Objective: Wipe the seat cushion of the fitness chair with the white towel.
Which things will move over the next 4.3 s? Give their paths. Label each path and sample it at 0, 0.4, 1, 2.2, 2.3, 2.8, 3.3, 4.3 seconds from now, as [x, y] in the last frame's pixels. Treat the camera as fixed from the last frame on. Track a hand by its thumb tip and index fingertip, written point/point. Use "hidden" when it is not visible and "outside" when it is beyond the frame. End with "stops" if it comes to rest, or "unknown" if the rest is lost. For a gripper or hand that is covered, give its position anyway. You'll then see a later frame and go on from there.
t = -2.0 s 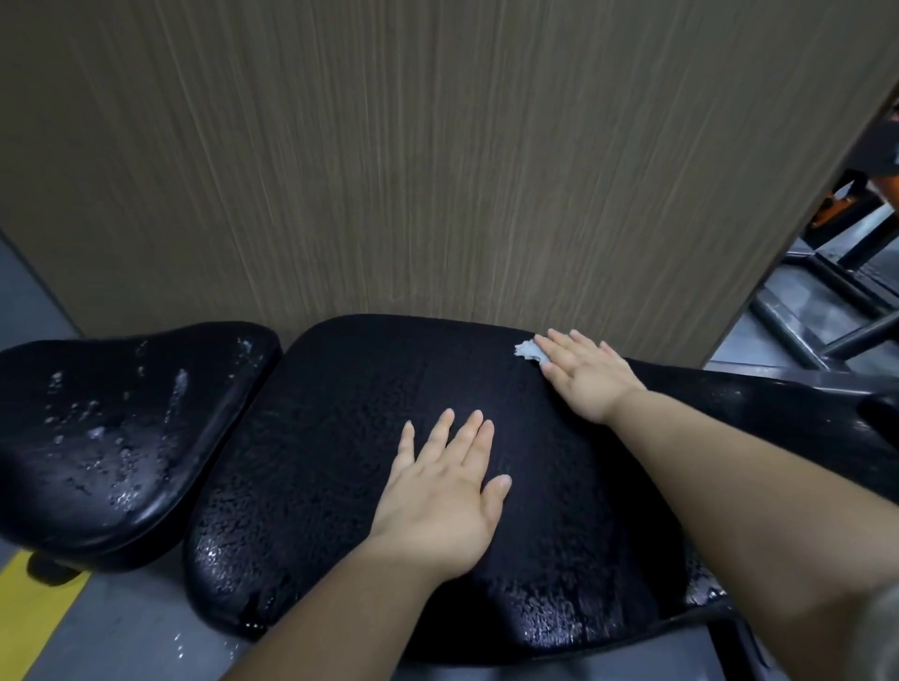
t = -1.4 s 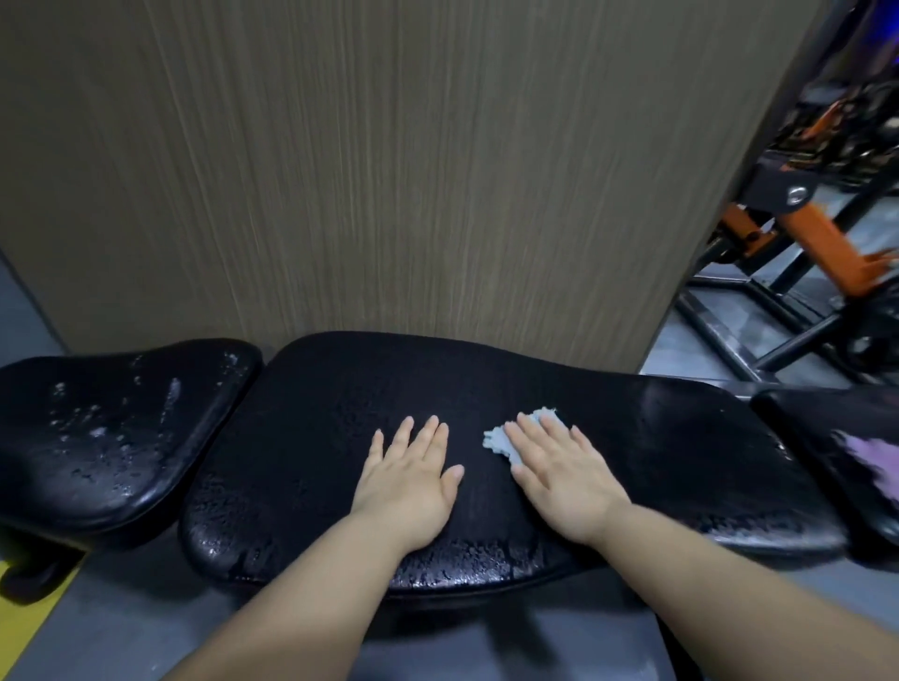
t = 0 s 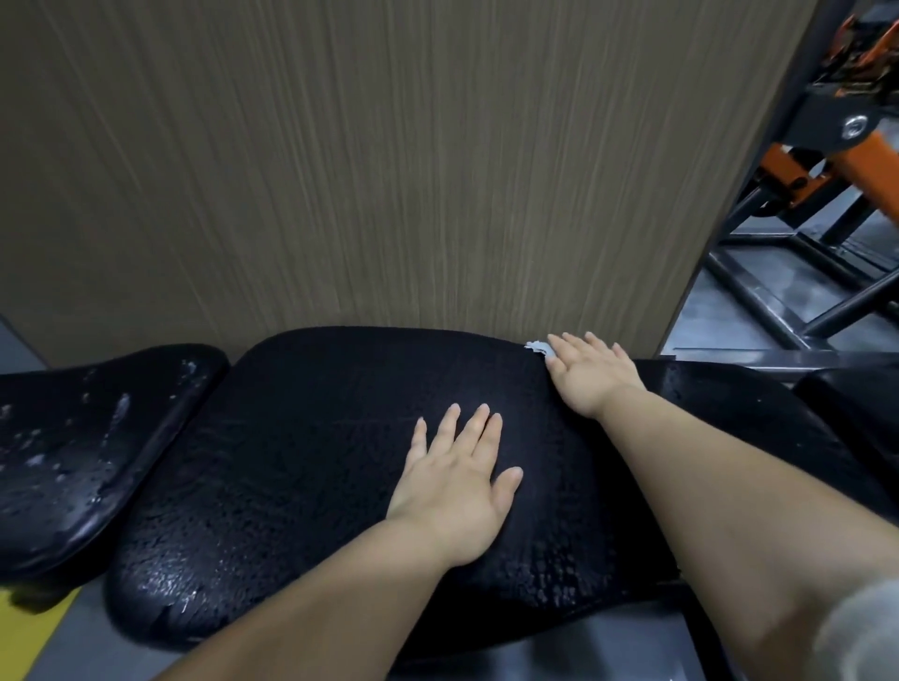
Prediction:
small white towel: [551, 351] [594, 425] [653, 512] [679, 392] [699, 425] [781, 515] [731, 399] [788, 427]
left hand: [512, 461]/[495, 407] [514, 461]/[496, 408] [588, 510]/[563, 445] [619, 454]/[597, 402] [619, 454]/[598, 403] [653, 476]/[609, 420] [682, 476]/[640, 415] [671, 480]/[652, 427]
right hand: [552, 354]/[553, 333] [580, 441]/[575, 397] [651, 548]/[617, 490] [666, 406]/[660, 371] [687, 441]/[678, 400] [815, 568]/[736, 471] [721, 410]/[716, 377] [786, 438]/[782, 418]

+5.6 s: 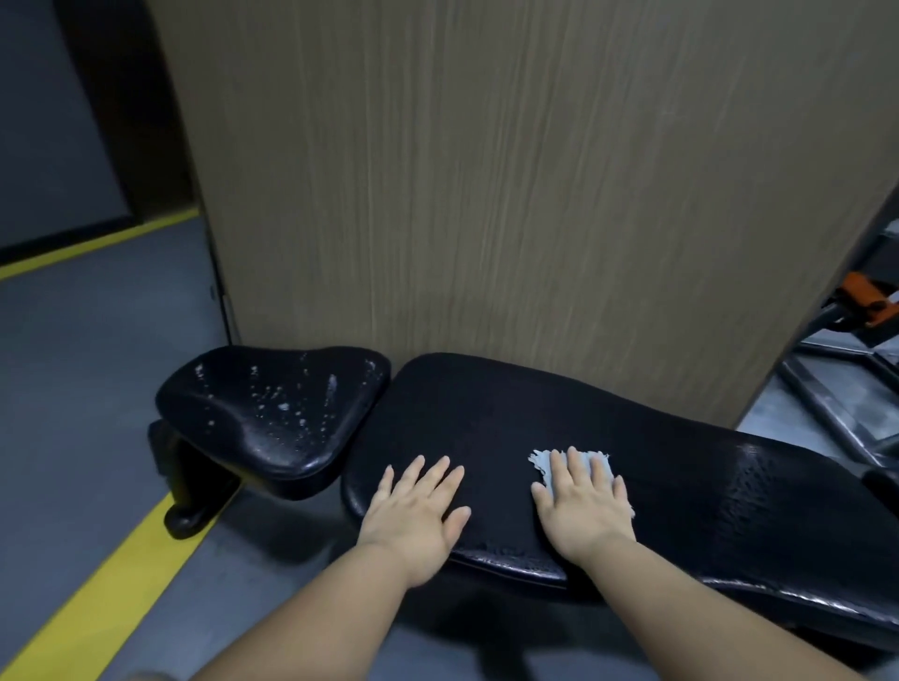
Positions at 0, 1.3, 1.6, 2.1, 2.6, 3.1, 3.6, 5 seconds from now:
small white towel: [572, 472] [379, 424] [373, 400] [340, 408] [335, 400] [331, 399] [338, 395] [363, 365]
left hand: [463, 500]/[459, 457] [357, 469]/[350, 441] [334, 493]/[323, 443] [313, 490]/[299, 437] [305, 477]/[298, 431] [309, 470]/[297, 427] [330, 461]/[310, 419] [332, 453]/[328, 406]
right hand: [540, 477]/[556, 445] [366, 439]/[363, 409] [358, 411]/[361, 384] [334, 422]/[338, 394] [332, 413]/[330, 384] [328, 416]/[325, 386] [336, 410]/[331, 381] [364, 374]/[367, 352]

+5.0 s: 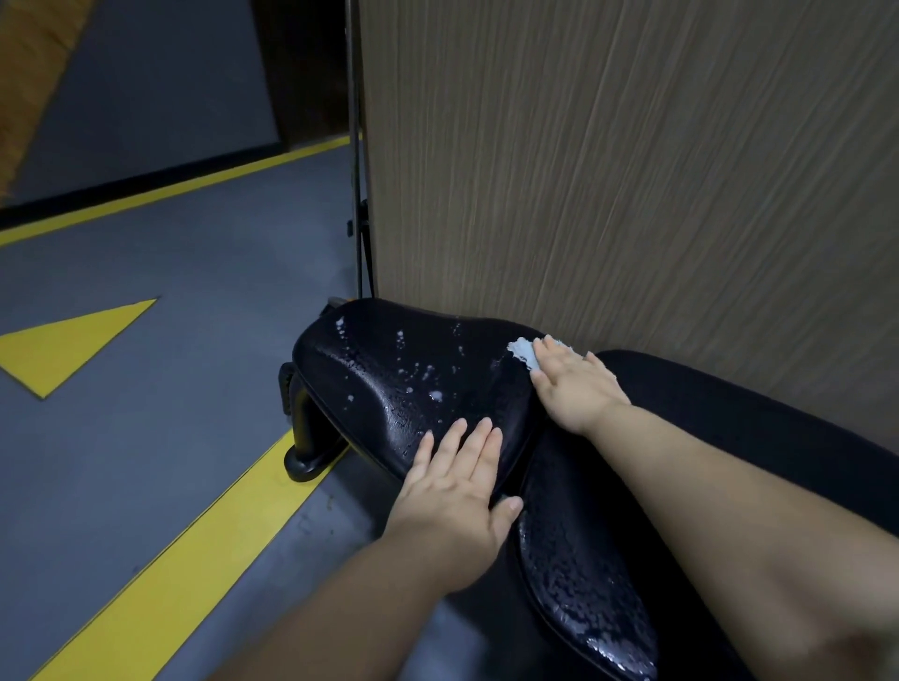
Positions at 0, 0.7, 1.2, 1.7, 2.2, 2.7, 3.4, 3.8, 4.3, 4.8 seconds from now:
small white towel: [534, 354] [525, 346] [511, 417] [523, 363] [492, 471] [482, 450] [444, 449] [384, 386] [341, 343] [405, 417]
left hand: [515, 498]/[497, 412] [517, 497]/[498, 411] [522, 517]/[499, 428] [521, 515]/[498, 425] [492, 480]/[485, 401] [521, 486]/[513, 459] [470, 471]/[482, 406] [404, 387]/[408, 347] [347, 343]/[345, 311] [431, 426]/[431, 373]
right hand: [537, 368]/[538, 336] [533, 356]/[528, 329] [512, 448]/[497, 397] [521, 381]/[518, 347] [514, 445]/[481, 394] [550, 418]/[529, 384] [519, 420]/[506, 377] [501, 415]/[491, 370] [487, 394]/[501, 354] [487, 390]/[502, 352]

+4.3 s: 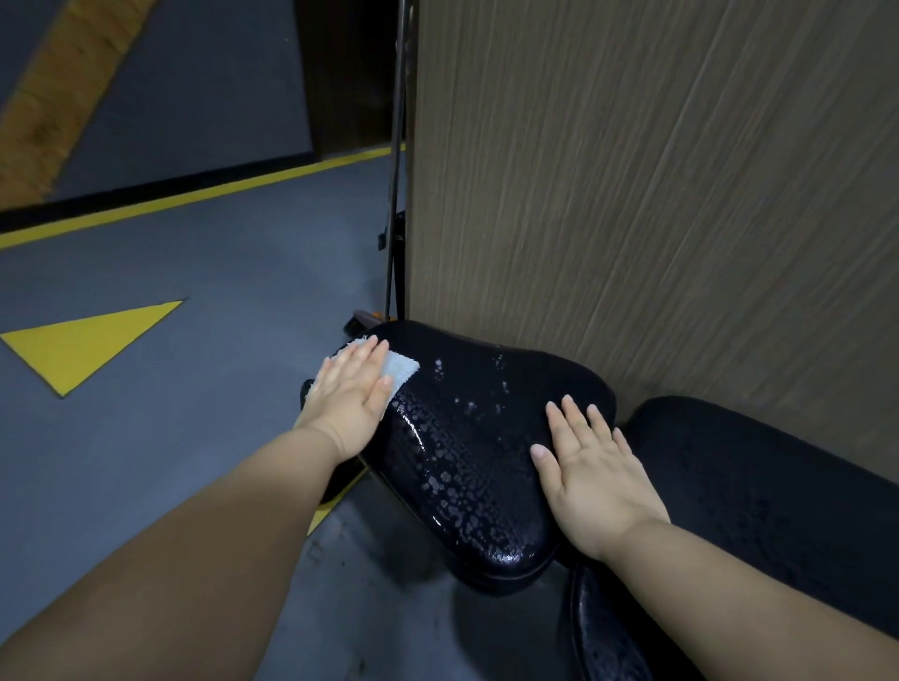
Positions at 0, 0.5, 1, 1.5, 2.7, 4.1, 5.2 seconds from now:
small white towel: [375, 369] [448, 464] [385, 389] [371, 365] [387, 347] [375, 341] [407, 342]
left hand: [382, 371]/[382, 335] [478, 478]/[477, 415] [400, 390]/[402, 351] [389, 367]/[380, 334] [408, 344]/[402, 320] [401, 340]/[393, 316] [433, 344]/[430, 318]

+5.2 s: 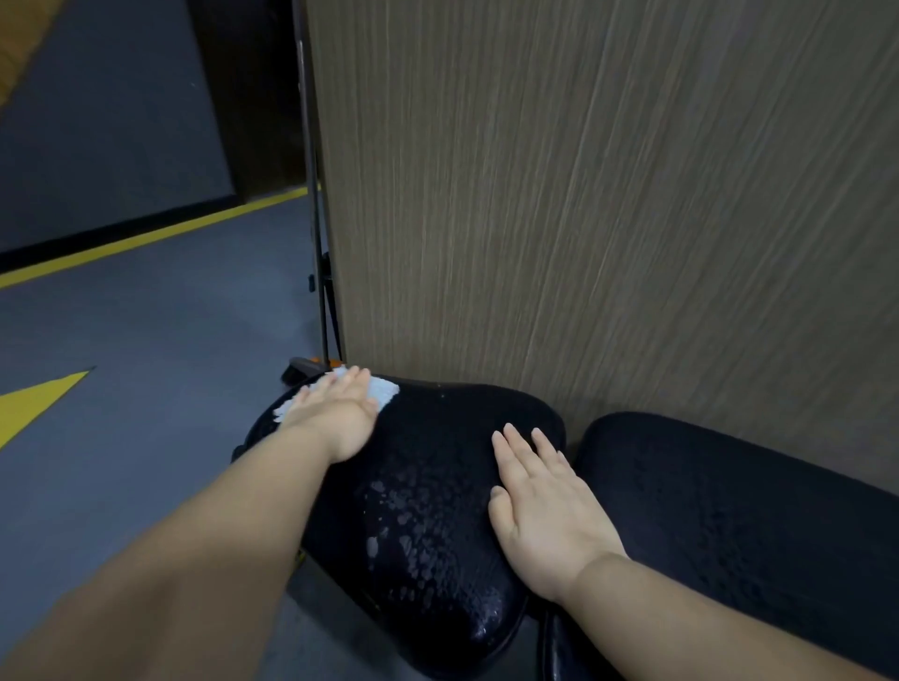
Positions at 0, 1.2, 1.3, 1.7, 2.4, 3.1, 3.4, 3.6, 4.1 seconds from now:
small white towel: [340, 395] [390, 394] [353, 387] [363, 414] [402, 381] [288, 440] [345, 503] [388, 526] [466, 561]
left hand: [368, 393]/[363, 365] [415, 392]/[417, 365] [379, 387]/[380, 361] [396, 419]/[395, 379] [421, 381]/[424, 380] [311, 442]/[304, 401] [376, 516]/[374, 454] [429, 554]/[427, 473] [462, 546]/[482, 478]
right hand: [496, 478]/[497, 421] [506, 484]/[499, 417] [505, 482]/[498, 415] [504, 483]/[497, 414] [499, 481]/[491, 413] [495, 476]/[493, 420] [497, 476]/[496, 423] [502, 471]/[495, 425] [506, 566]/[505, 535]

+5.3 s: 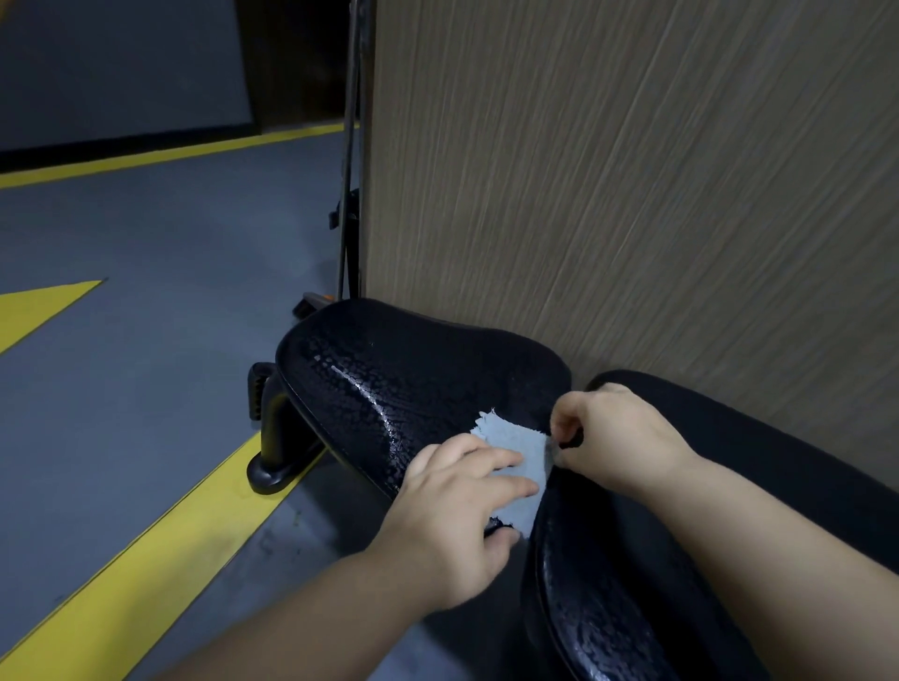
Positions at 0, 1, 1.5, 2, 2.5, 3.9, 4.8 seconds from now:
small white towel: [508, 470] [526, 423] [545, 370] [535, 394] [543, 345] [542, 370] [546, 368]
left hand: [525, 533]/[545, 479] [454, 379]/[458, 348] [463, 395]/[459, 351] [465, 391]/[461, 351] [460, 389]/[459, 350] [450, 389]/[459, 348] [451, 390]/[461, 347]
right hand: [552, 449]/[554, 438] [471, 435]/[529, 402] [509, 361]/[551, 363] [477, 398]/[536, 384] [514, 336]/[555, 350] [480, 379]/[543, 361] [490, 384]/[545, 364]

